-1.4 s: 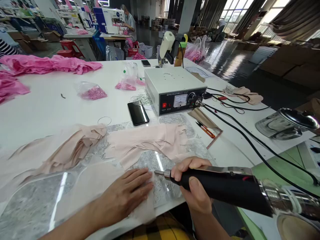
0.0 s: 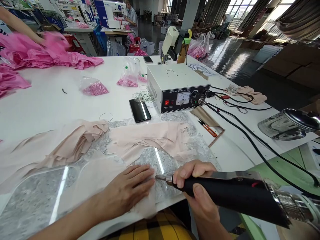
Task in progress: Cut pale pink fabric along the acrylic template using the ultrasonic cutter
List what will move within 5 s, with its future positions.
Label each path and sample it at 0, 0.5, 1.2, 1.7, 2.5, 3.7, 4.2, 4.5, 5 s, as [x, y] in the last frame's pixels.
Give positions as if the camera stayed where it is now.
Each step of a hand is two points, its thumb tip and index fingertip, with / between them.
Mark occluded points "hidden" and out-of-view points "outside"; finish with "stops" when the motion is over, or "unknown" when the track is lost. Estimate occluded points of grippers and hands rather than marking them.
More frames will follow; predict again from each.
black handheld ultrasonic cutter: [234, 193] [238, 193] [234, 192] [234, 190] [224, 183] [241, 203] [218, 180] [215, 175] [218, 176]
left hand: [147, 189]/[155, 182] [147, 189]/[155, 181] [147, 189]/[156, 182] [147, 190]/[156, 181] [146, 199]/[155, 187] [147, 199]/[154, 187] [143, 193]/[153, 184] [142, 191]/[152, 182] [140, 197]/[153, 188]
right hand: [197, 181]/[196, 176] [201, 183]/[200, 174] [197, 182]/[195, 176] [194, 179]/[195, 171] [187, 175]/[190, 166] [193, 185]/[195, 176] [181, 174]/[186, 163] [182, 168]/[186, 160] [185, 169]/[188, 161]

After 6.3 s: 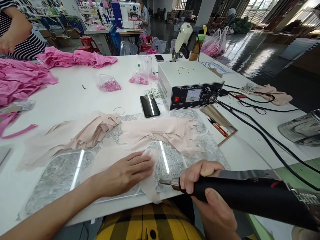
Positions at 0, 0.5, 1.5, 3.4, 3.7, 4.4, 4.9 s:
black handheld ultrasonic cutter: [247, 196] [236, 196] [240, 196] hidden [248, 204] [231, 192] [228, 188]
left hand: [143, 175]/[154, 172] [145, 187]/[153, 181] [146, 181]/[154, 174] [154, 192]/[162, 180] [154, 193]/[162, 181] [155, 200]/[162, 181] [155, 202]/[162, 181]
right hand: [209, 187]/[206, 176] [202, 190]/[199, 180] [202, 185]/[199, 174] unknown

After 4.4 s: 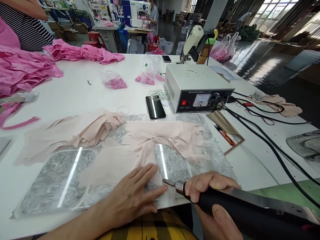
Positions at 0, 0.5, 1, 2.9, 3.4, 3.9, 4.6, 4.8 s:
black handheld ultrasonic cutter: [253, 215] [248, 209] [240, 200] hidden hidden [290, 220] [286, 212] [267, 199]
pale pink fabric piece: hidden hidden hidden [154, 134] [156, 131] [141, 164] [128, 174] [128, 173]
left hand: [156, 207]/[165, 188] [157, 210]/[165, 188] [157, 211]/[166, 187] [144, 138]/[145, 132] [155, 126]/[155, 122] [139, 179]/[131, 187] [140, 188]/[152, 182] [152, 176]/[164, 171]
right hand: [219, 203]/[216, 190] [210, 196]/[209, 187] [202, 187]/[204, 181] unknown

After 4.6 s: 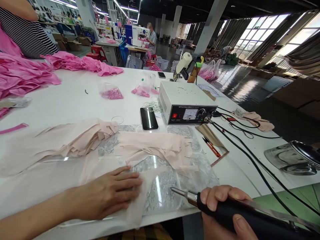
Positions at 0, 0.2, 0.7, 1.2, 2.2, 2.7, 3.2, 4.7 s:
black handheld ultrasonic cutter: [255, 219] [241, 207] [231, 192] [234, 186] [236, 189] [235, 188] [236, 190] [235, 186]
pale pink fabric piece: [118, 187] [118, 185] [121, 184] [121, 178] [117, 175] stops
left hand: [128, 201]/[141, 195] [142, 188]/[154, 183] [142, 185]/[155, 176] [147, 185]/[162, 178] [146, 185]/[160, 176] [146, 187]/[160, 177] [148, 186]/[161, 174] [148, 184]/[161, 175]
right hand: [241, 214]/[234, 198] [223, 199]/[220, 186] [215, 187]/[213, 175] [211, 177]/[210, 166] [212, 178]/[211, 168] [212, 177]/[209, 167] [213, 180]/[212, 169] [213, 175]/[211, 167]

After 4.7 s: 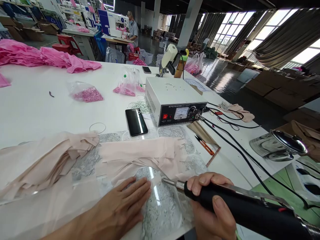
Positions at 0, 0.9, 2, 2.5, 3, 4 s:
black handheld ultrasonic cutter: [246, 208] [246, 208] [245, 207] [240, 205] [236, 202] [221, 200]
left hand: [142, 208]/[156, 192] [141, 209]/[155, 191] [143, 209]/[156, 192] [143, 210]/[154, 193] [144, 210]/[155, 194] [146, 214]/[154, 193]
right hand: [217, 194]/[214, 183] [215, 193]/[213, 182] [215, 193]/[212, 183] [210, 192]/[208, 188] [205, 186]/[204, 181] [191, 187]/[191, 184]

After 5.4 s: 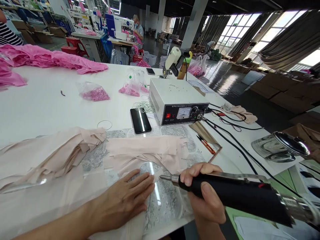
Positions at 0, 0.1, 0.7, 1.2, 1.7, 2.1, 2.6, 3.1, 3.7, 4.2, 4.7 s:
black handheld ultrasonic cutter: [235, 193] [229, 191] [237, 205] [243, 207] [242, 206] [253, 216] [251, 213] [251, 231] [256, 232] [256, 232] [244, 216]
pale pink fabric piece: [107, 195] [107, 195] [110, 206] [109, 204] [108, 201] [109, 199] stops
left hand: [148, 204]/[157, 187] [149, 206]/[157, 188] [119, 226]/[134, 212] [133, 228]/[146, 201] [132, 221]/[145, 198] [134, 218]/[144, 194] [136, 220]/[147, 196] [142, 221]/[149, 197] [155, 234]/[161, 200] [156, 237]/[162, 201] outside/[162, 201]
right hand: [205, 181]/[204, 175] [202, 180]/[202, 174] [211, 194]/[209, 186] [218, 200]/[214, 191] [215, 206]/[210, 193] [223, 213]/[218, 201] [227, 212]/[220, 202] [231, 227]/[230, 219] [233, 234]/[228, 222] [238, 233]/[231, 222] [221, 214]/[216, 205]

